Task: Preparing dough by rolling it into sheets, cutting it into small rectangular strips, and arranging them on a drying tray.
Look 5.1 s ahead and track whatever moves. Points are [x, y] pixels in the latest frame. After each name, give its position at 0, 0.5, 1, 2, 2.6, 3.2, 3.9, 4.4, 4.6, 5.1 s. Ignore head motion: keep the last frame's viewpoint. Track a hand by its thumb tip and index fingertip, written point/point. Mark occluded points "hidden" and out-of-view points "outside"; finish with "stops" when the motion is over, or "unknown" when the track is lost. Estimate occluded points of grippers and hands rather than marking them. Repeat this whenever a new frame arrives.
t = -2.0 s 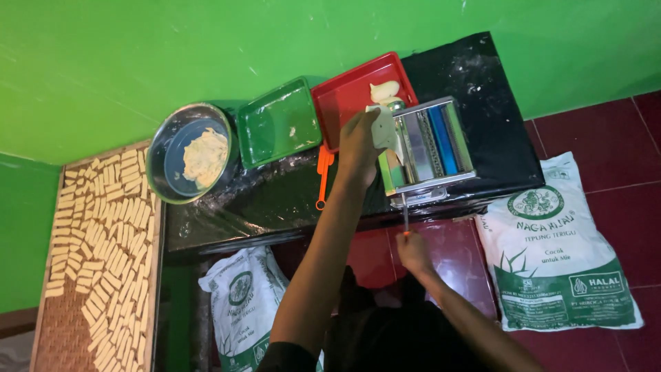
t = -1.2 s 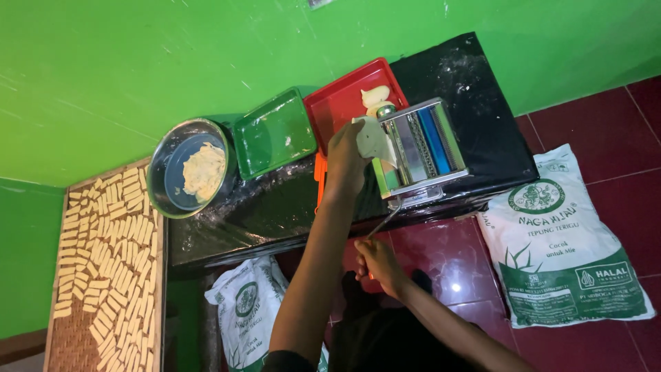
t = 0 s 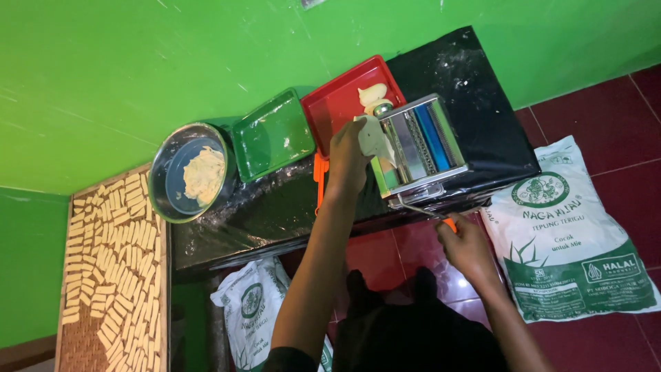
flat pale dough sheet: [375, 141] [374, 141] [378, 145] [377, 147] [378, 153] [386, 156] [394, 156] stops
pasta machine crank with orange handle: [450, 223] [443, 224] [392, 240] [447, 223] [394, 239] [397, 236] [456, 223] [424, 233] [403, 237] [372, 246]
left hand: [363, 117]/[368, 120] [361, 120]/[364, 120] [367, 122]/[370, 122] [372, 144]/[365, 127] [368, 146]/[363, 140] [375, 150]/[376, 143] [390, 155]/[386, 143] [387, 171]/[374, 161] [386, 172]/[382, 163] [393, 178]/[385, 161]
right hand: [439, 227]/[438, 237] [432, 227]/[436, 240] [385, 241]/[385, 253] [432, 227]/[437, 238] [387, 238]/[391, 252] [389, 238]/[389, 258] [442, 227]/[450, 237] [414, 236]/[422, 246] [395, 237]/[398, 248] [358, 247]/[365, 260]

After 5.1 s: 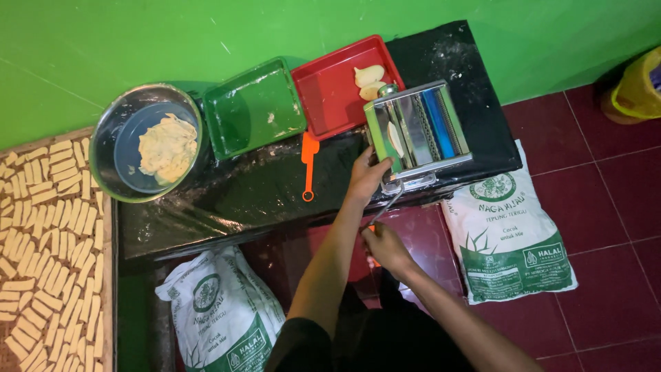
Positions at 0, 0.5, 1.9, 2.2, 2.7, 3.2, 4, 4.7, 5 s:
flat pale dough sheet: [396, 139] [396, 139] hidden hidden hidden hidden [350, 148] [264, 159] [241, 162]
pasta machine crank with orange handle: [371, 229] [422, 216] [383, 222] [370, 225] [417, 220] [429, 218] [432, 218] [423, 219] [404, 217]
left hand: [393, 160]/[381, 143] [392, 159]/[382, 144] [390, 156]/[381, 134] [388, 148]/[377, 132] [355, 124]/[371, 124] [363, 145]/[363, 140] [336, 141]/[339, 138] [246, 146]/[248, 137] [227, 153]/[233, 143]
right hand: [358, 231]/[363, 244] [411, 219]/[412, 232] [377, 223]/[374, 234] [358, 226]/[356, 236] [404, 220]/[401, 227] [417, 219]/[415, 229] [420, 219]/[416, 228] [412, 202]/[424, 202] [312, 193]/[308, 186]

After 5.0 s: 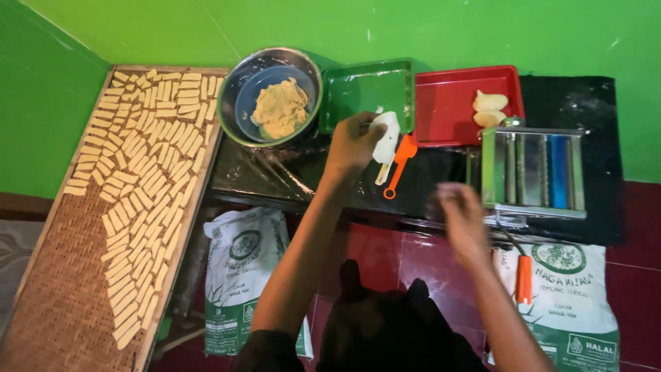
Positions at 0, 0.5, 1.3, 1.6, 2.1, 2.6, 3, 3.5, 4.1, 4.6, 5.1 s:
flat pale dough sheet: [385, 142] [334, 144] [317, 152] [324, 162] [331, 170] [321, 164] stops
orange plastic spatula: [402, 161] [402, 161] [402, 161] [402, 161] [402, 161] [409, 158] [423, 164] [338, 168] [304, 170] [300, 171] [304, 178]
left hand: [384, 129]/[388, 122] [320, 125]/[326, 124] [291, 132]/[299, 134] [286, 153]/[293, 155] [289, 176]/[291, 172] [284, 177]/[283, 168] [296, 181]/[289, 168] [301, 192]/[292, 170] [300, 193]/[290, 169] [301, 194]/[293, 171] [300, 194]/[295, 173]
right hand: [439, 195]/[436, 187] [354, 168]/[356, 162] [357, 171]/[358, 168] [377, 164]/[377, 164] [375, 172]/[382, 169] [396, 172]/[403, 166] [416, 181]/[422, 178] [338, 185]/[336, 172] [302, 179]/[299, 162] [295, 176]/[294, 162] [300, 181]/[304, 168]

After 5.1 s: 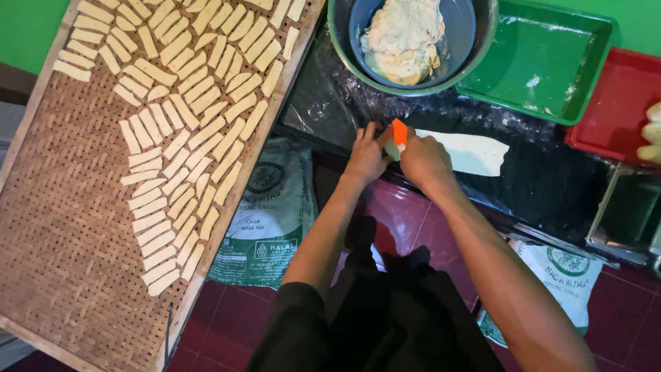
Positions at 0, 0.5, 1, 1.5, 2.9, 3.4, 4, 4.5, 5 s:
orange plastic spatula: [402, 141] [404, 164] [424, 175] [423, 139] [439, 147] [429, 138] [424, 159] [427, 180] [441, 142]
left hand: [390, 159]/[392, 131] [388, 160]/[392, 127] [387, 153]/[395, 127] [394, 152]/[399, 129] [400, 155]/[405, 127] [404, 156]/[406, 133] stops
right hand: [408, 151]/[412, 133] [410, 175]/[415, 156] [430, 184]/[424, 172] [428, 149]/[426, 131] [449, 159]/[444, 140] [437, 148]/[434, 131] [433, 165]/[433, 161] [435, 179]/[436, 181] [450, 152]/[445, 136]

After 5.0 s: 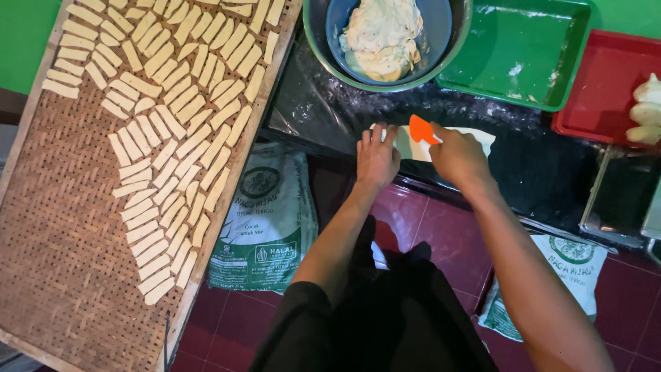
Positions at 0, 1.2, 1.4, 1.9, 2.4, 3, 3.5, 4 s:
orange plastic spatula: [428, 135] [422, 159] [424, 166] [439, 138] [433, 134] [436, 159] [449, 148] [441, 135]
left hand: [396, 154]/[396, 130] [399, 156]/[402, 130] [399, 156]/[402, 130] [401, 150]/[404, 133] [409, 154]/[409, 131] stops
right hand: [438, 145]/[432, 129] [430, 159]/[437, 161] [430, 160]/[437, 165] [453, 150]/[446, 132] [438, 143]/[437, 130] [445, 153]/[452, 162] [463, 156]/[457, 143] [449, 146]/[445, 129]

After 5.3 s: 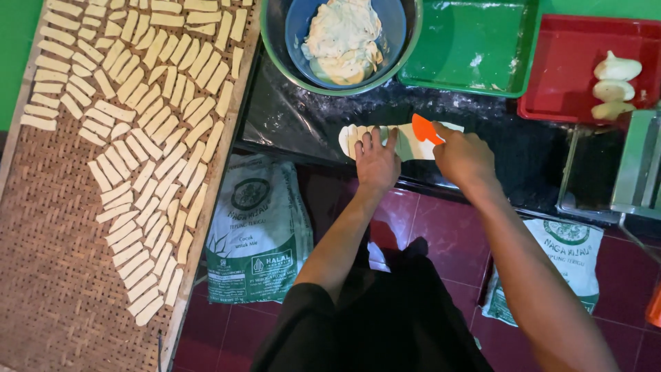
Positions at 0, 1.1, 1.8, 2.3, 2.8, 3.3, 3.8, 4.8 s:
orange plastic spatula: [432, 135] [425, 142] [430, 175] [432, 134] [424, 138] [427, 158] [440, 177] [440, 129]
left hand: [395, 158]/[394, 131] [404, 156]/[403, 131] [405, 156]/[405, 129] [398, 159]/[398, 134] [408, 160]/[406, 136] [408, 157]/[406, 132] [405, 155]/[408, 131] [419, 155]/[421, 128]
right hand: [446, 148]/[436, 131] [435, 148]/[432, 142] [441, 170]/[445, 175] [440, 141]/[434, 128] [436, 141]/[434, 139] [447, 167]/[444, 161] [452, 176]/[447, 177] [454, 133]/[447, 130]

